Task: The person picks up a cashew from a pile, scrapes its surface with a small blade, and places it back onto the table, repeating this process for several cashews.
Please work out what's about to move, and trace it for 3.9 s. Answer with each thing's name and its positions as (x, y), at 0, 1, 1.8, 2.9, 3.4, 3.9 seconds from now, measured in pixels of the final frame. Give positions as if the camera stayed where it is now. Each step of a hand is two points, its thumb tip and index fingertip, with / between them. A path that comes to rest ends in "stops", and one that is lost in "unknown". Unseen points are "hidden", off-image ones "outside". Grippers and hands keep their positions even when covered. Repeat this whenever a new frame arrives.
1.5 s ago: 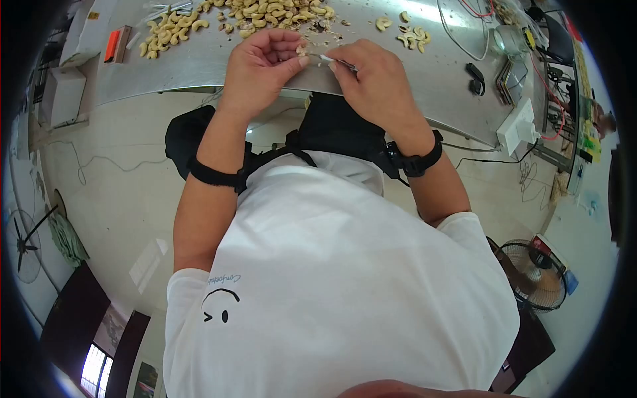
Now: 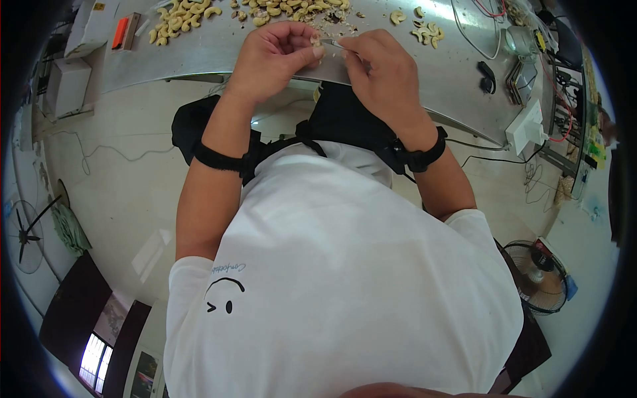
left hand: (318, 51)/(319, 36) (319, 45)/(321, 34) (317, 42)/(319, 37) (316, 42)/(319, 36) (315, 42)/(317, 34) (310, 37)/(314, 30)

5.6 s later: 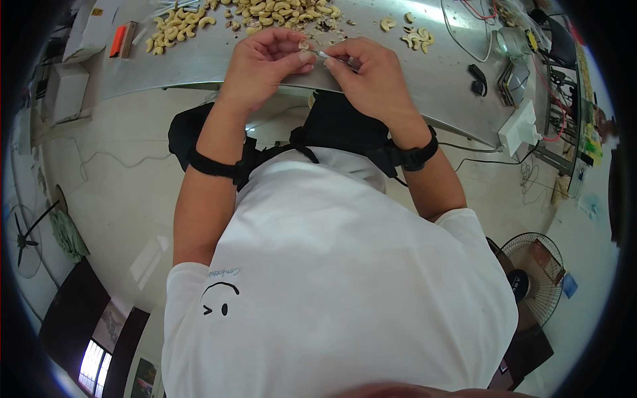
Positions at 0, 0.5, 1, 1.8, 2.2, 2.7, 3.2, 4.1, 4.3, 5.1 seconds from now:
pale cashew nut: (304, 46) (304, 47) (305, 48) (304, 46) (305, 46) (301, 43) (299, 42) (296, 47) (296, 49) outside
small metal scraping blade: (326, 57) (328, 57) (330, 57) (328, 54) (327, 53) (325, 52) (328, 47) (335, 44) (333, 48) (328, 48)
left hand: (306, 51)/(306, 38) (306, 52)/(304, 41) (306, 53)/(306, 42) (306, 52)/(306, 41) (304, 54)/(306, 46) (300, 47)/(304, 40) (298, 48)/(303, 42) (294, 49)/(307, 36) (295, 50)/(307, 36) outside

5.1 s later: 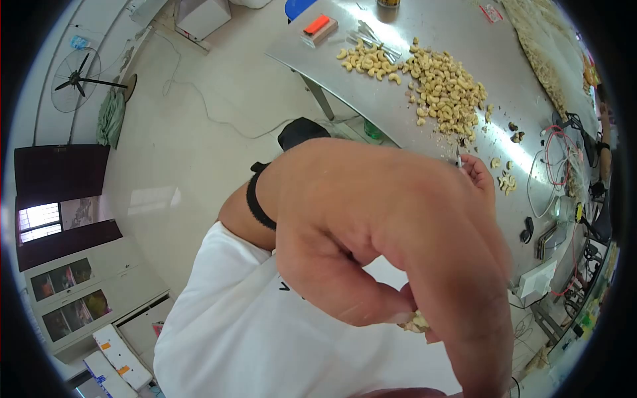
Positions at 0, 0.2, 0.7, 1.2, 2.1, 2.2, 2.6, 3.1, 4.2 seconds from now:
pale cashew nut: (416, 322) (427, 310) (451, 154) (448, 144) stops
left hand: (416, 328)/(442, 366) (423, 310)/(442, 338) (445, 153)/(456, 149) (449, 155)/(455, 141) (442, 156)/(448, 142) stops

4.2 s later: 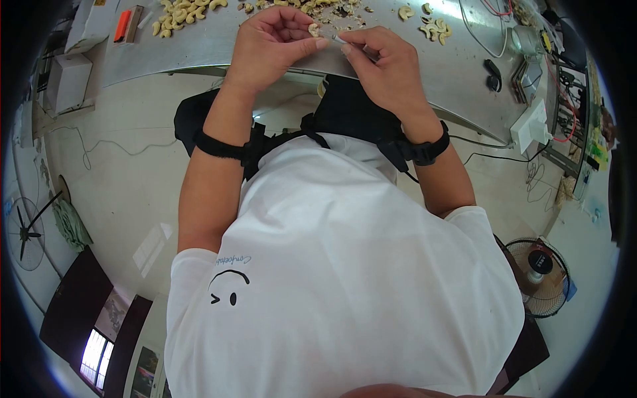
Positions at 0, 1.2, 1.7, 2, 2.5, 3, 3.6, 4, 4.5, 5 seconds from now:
small metal scraping blade: (341, 41) (339, 37) (343, 30) (340, 39) (345, 31) (339, 38) (353, 30) (362, 31) (351, 32) (348, 38)
left hand: (319, 42)/(311, 22) (318, 36)/(309, 23) (319, 44)/(314, 29) (318, 40)/(312, 24) (319, 42)/(314, 28) (319, 40)/(314, 26) (318, 36)/(311, 21) (321, 35)/(307, 21) (304, 35)/(286, 20) (301, 52)/(289, 37)
right hand: (349, 49)/(344, 37) (347, 46)/(342, 34) (350, 41)/(346, 30) (349, 47)/(343, 36) (351, 42)/(347, 30) (346, 44)/(340, 34) (362, 38)/(362, 29) (365, 39)/(365, 30) (356, 41)/(349, 37) (356, 46)/(349, 44)

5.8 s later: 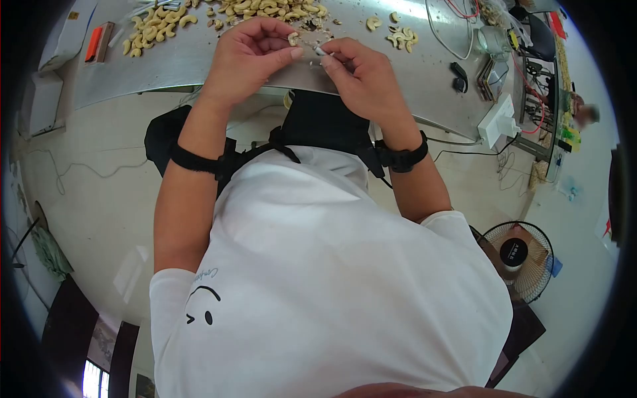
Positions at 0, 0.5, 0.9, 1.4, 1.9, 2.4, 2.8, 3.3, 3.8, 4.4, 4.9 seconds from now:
left hand: (297, 51)/(294, 31) (294, 56)/(293, 35) (295, 52)/(290, 34) (294, 53)/(291, 34) (293, 51)/(292, 33) (294, 51)/(290, 32) (286, 49)/(285, 32) (289, 49)/(289, 33) (287, 46)/(291, 32) (282, 46)/(290, 32) (285, 50)/(288, 34)

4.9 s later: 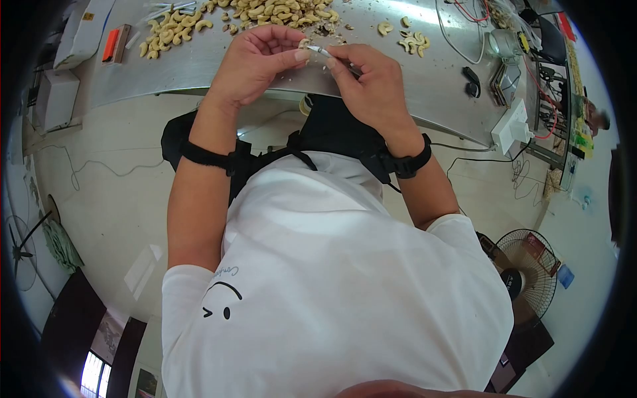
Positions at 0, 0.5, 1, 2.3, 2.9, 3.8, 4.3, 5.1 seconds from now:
right hand: (334, 62)/(333, 53) (334, 62)/(333, 51) (333, 64)/(331, 55) (332, 65)/(329, 57) (328, 69)/(325, 63) (328, 68)/(326, 61) (327, 66)/(325, 57) (337, 60)/(338, 55)

